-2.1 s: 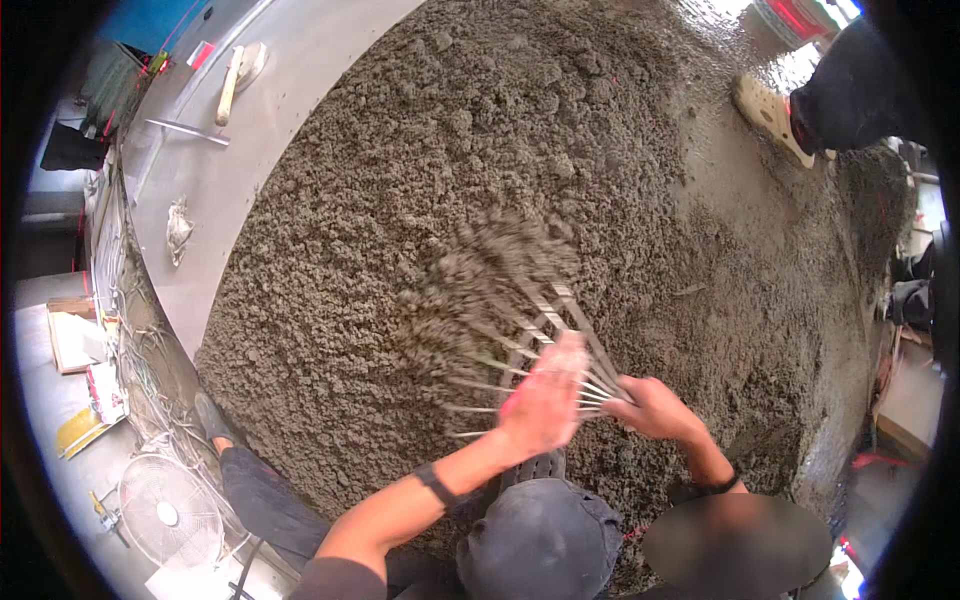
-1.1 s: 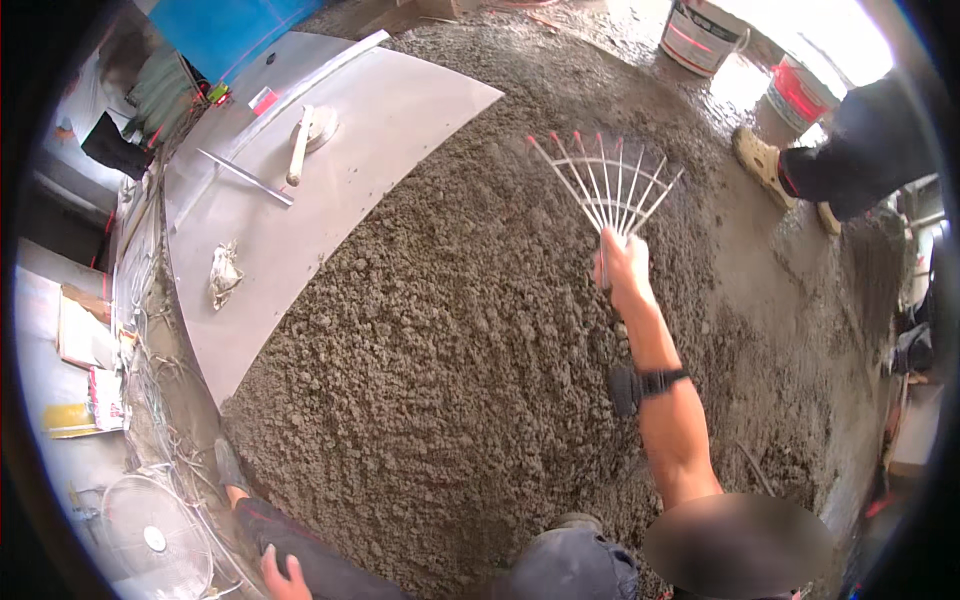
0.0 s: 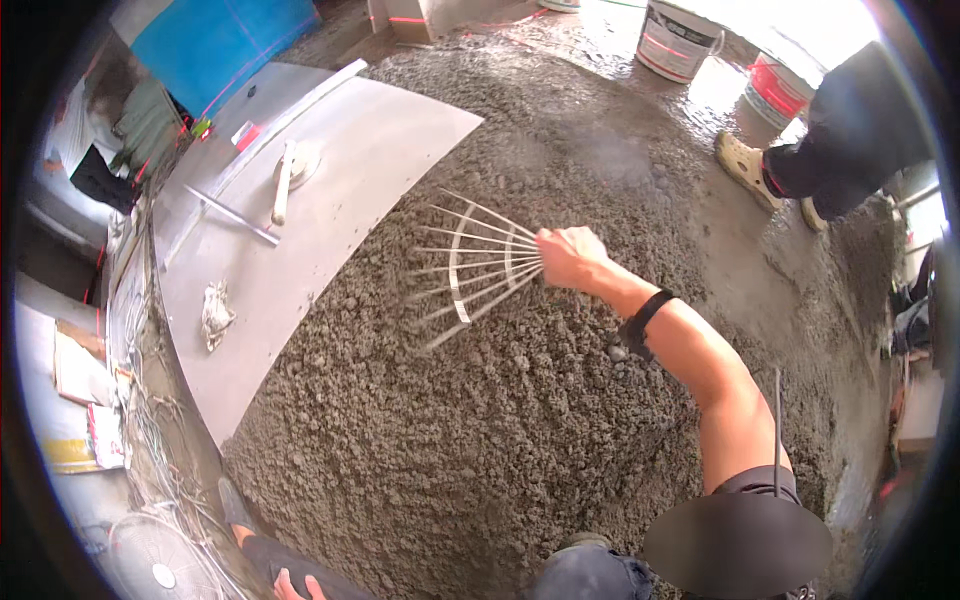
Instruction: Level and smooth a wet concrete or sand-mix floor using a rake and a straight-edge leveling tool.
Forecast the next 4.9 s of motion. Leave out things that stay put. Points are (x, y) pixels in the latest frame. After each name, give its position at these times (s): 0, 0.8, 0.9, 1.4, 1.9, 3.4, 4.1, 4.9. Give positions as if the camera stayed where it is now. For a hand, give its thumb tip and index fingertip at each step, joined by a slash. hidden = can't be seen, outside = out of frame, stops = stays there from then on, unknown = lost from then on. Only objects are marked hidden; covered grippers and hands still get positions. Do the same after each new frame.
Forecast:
fan-shaped metal hand rake: (487, 262) (546, 290) (587, 285) (757, 272) (767, 276) (655, 256) (527, 218) (460, 264)
left hand: (310, 577)/(285, 568) (305, 568)/(282, 561) (301, 569)/(278, 562) (299, 567)/(280, 561) (296, 566)/(279, 560) (294, 583)/(298, 595) (303, 581)/(302, 582) (297, 577)/(299, 581)
right hand: (566, 261)/(565, 249) (627, 291)/(631, 284) (657, 291)/(659, 285) (778, 319)/(779, 315) (742, 306)/(743, 314) (705, 283)/(708, 274) (587, 217)/(590, 216) (530, 264)/(531, 257)

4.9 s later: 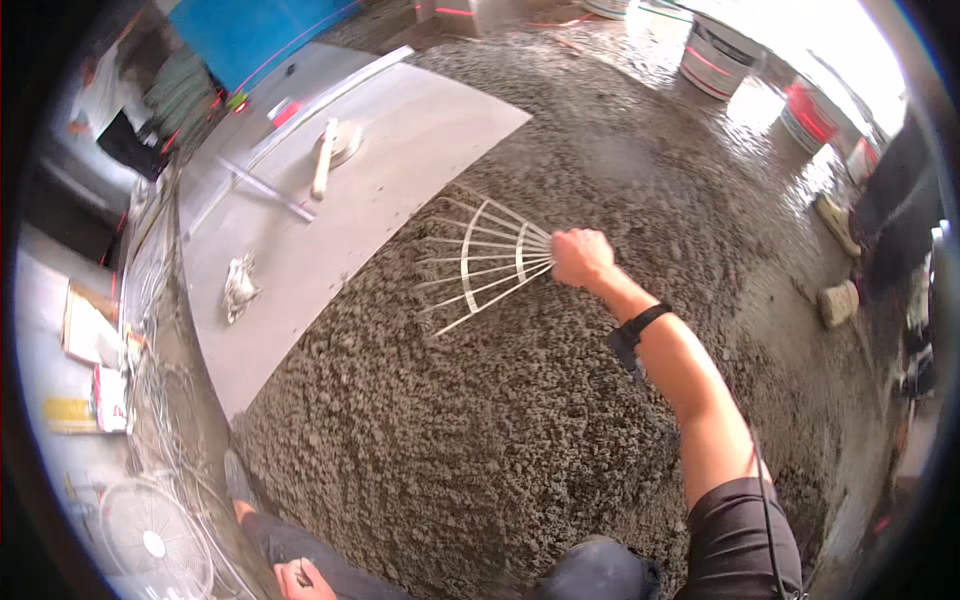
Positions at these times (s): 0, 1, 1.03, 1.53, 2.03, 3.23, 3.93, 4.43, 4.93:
fan-shaped metal hand rake: (499, 258) (751, 369) (755, 372) (560, 426) (495, 445) (377, 389) (386, 390) (427, 412) (439, 427)
left hand: (301, 561)/(302, 566) (295, 548)/(293, 550) (297, 548)/(296, 549) (285, 566)/(286, 569) (285, 598)/outside outside outside (282, 596)/(282, 599) (286, 593)/(285, 595)
right hand: (569, 265)/(569, 258) (794, 389)/(795, 381) (798, 396)/(799, 387) (600, 465)/(614, 451) (532, 481)/(541, 479) (390, 432)/(406, 432) (401, 441)/(411, 444) (443, 466)/(450, 465) (471, 474)/(483, 475)

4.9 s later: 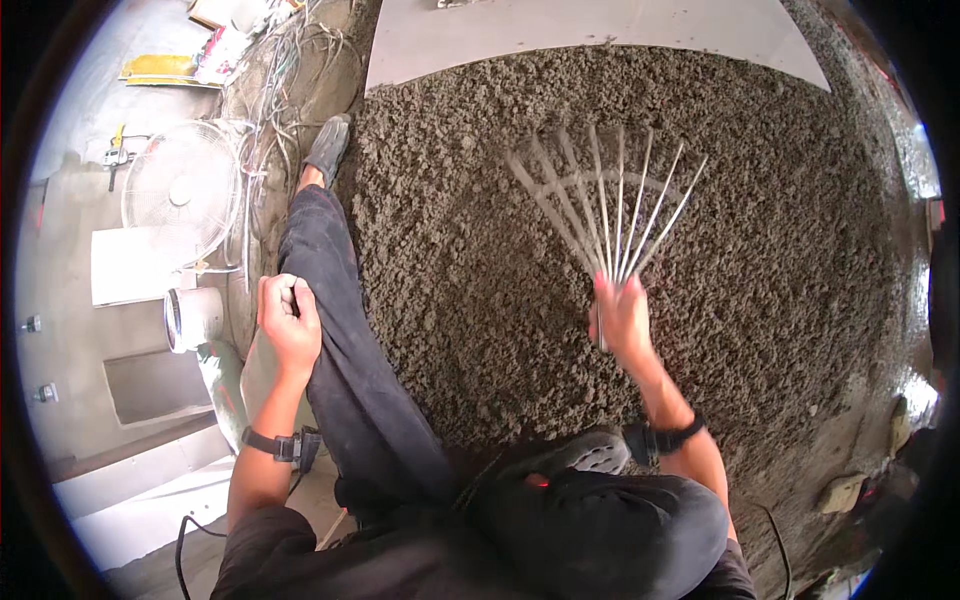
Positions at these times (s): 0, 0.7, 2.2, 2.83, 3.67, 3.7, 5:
fan-shaped metal hand rake: (612, 217) (450, 253) (710, 420) (735, 327) (778, 454) (783, 450) (864, 231)
left hand: (300, 281)/(298, 283) (260, 311)/(259, 313) (268, 283)/(264, 280) (289, 265)/(282, 261) (313, 251)/(311, 259) (316, 251)/(313, 260) (353, 254)/(347, 260)
right hand: (604, 283)/(607, 293) (479, 313)/(492, 319) (737, 468)/(743, 470) (769, 371)/(773, 376) (778, 498)/(772, 507) (780, 496)/(773, 505) (845, 254)/(843, 262)

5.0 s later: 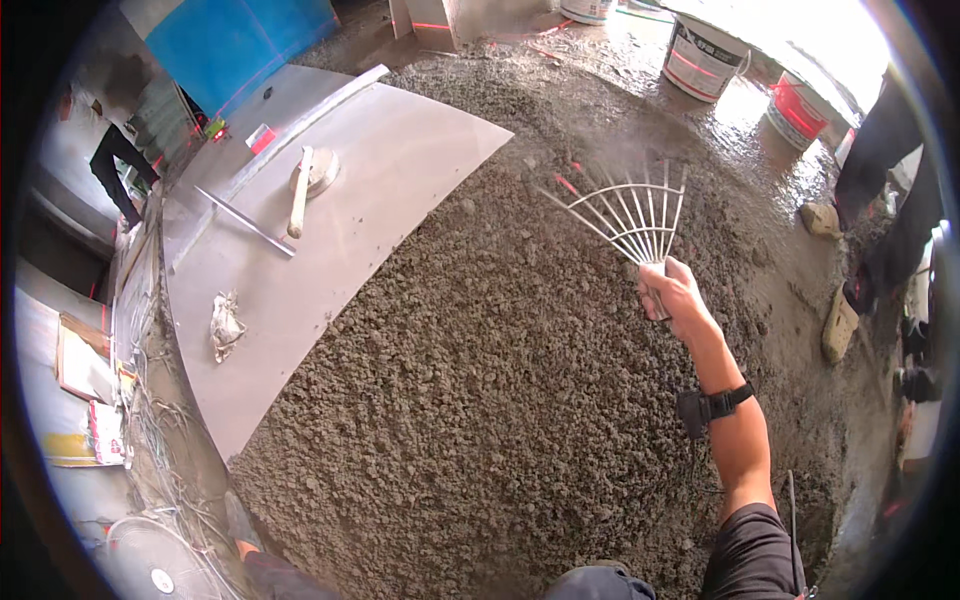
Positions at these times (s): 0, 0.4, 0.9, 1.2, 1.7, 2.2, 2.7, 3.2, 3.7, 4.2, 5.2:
fan-shaped metal hand rake: (636, 225) (611, 194) (582, 203) (559, 231) (528, 296) (581, 295) (619, 357) (657, 423) (630, 420) (601, 312) (165, 472)
left hand: outside outside (317, 599)/outside (317, 599)/outside outside outside (320, 596)/outside (316, 587)/(315, 592) (309, 590)/outside (242, 568)/(236, 570) (149, 532)/(155, 543)
right hand: (638, 267)/(644, 273) (597, 221)/(600, 231) (564, 230)/(566, 244) (538, 266)/(541, 281) (518, 341)/(523, 352) (570, 355)/(575, 358) (614, 415)/(618, 419) (639, 482)/(643, 483) (614, 483)/(618, 482) (633, 413)/(638, 401) (149, 539)/(159, 557)

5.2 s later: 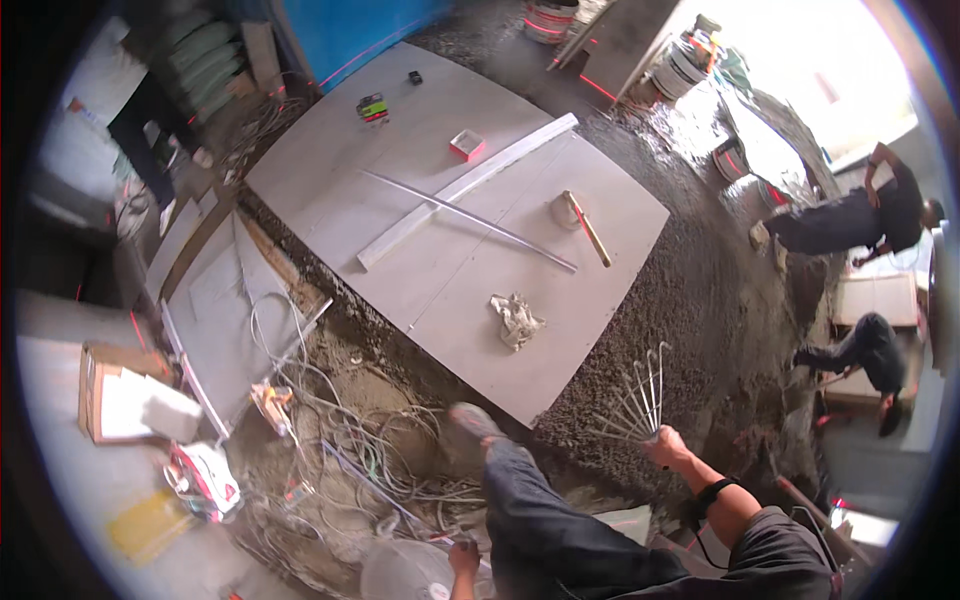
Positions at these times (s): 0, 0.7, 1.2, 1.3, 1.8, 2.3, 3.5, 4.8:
fan-shaped metal hand rake: (638, 409) (572, 464) (600, 486) (617, 502) (695, 578) (756, 494) (740, 355) (747, 318)
left hand: (482, 534)/(483, 540) (402, 522)/(402, 524) (382, 507)/(379, 510) (441, 467)/(437, 469) (780, 378)/(778, 353) (642, 417)/(631, 406) (616, 457)/(602, 467) (618, 459)/(603, 471)
right hand: (661, 445)/(667, 448) (569, 508)/(581, 509) (586, 521)/(589, 531) (597, 528)/(599, 538) outside (750, 515)/(751, 518) (737, 371)/(735, 376) (740, 327)/(737, 332)

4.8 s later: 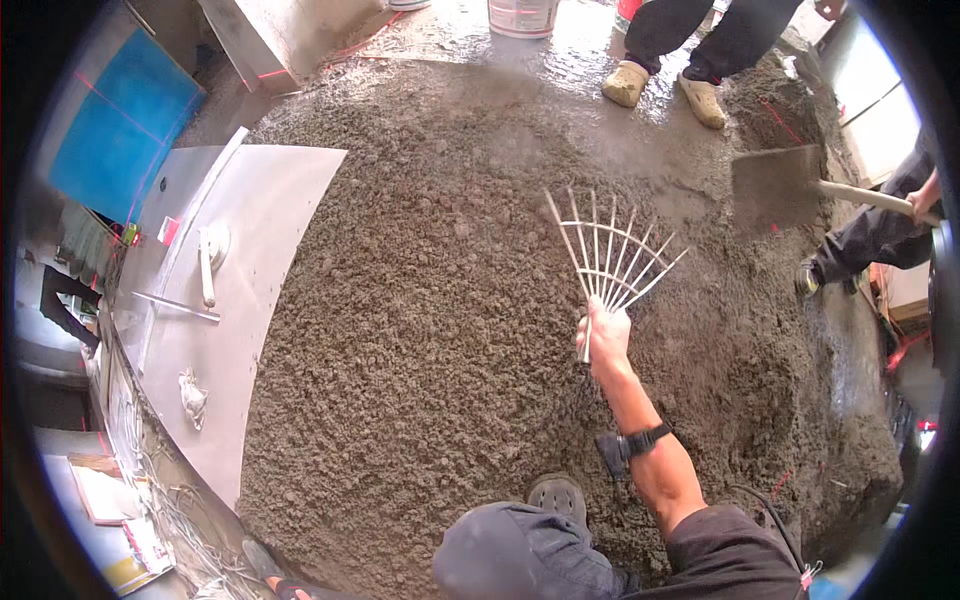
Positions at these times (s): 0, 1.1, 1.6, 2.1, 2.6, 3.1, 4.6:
fan-shaped metal hand rake: (607, 267) (495, 264) (466, 164) (386, 285) (375, 321) (378, 219) (400, 392)
left hand: (295, 588)/(298, 595) (301, 597)/outside outside outside outside outside (325, 597)/outside
right hand: (593, 296)/(589, 312) (512, 297)/(530, 317) (461, 189)/(464, 203) (401, 323)/(414, 328) (392, 358)/(407, 361) (380, 252)/(393, 257) (446, 414)/(458, 409)

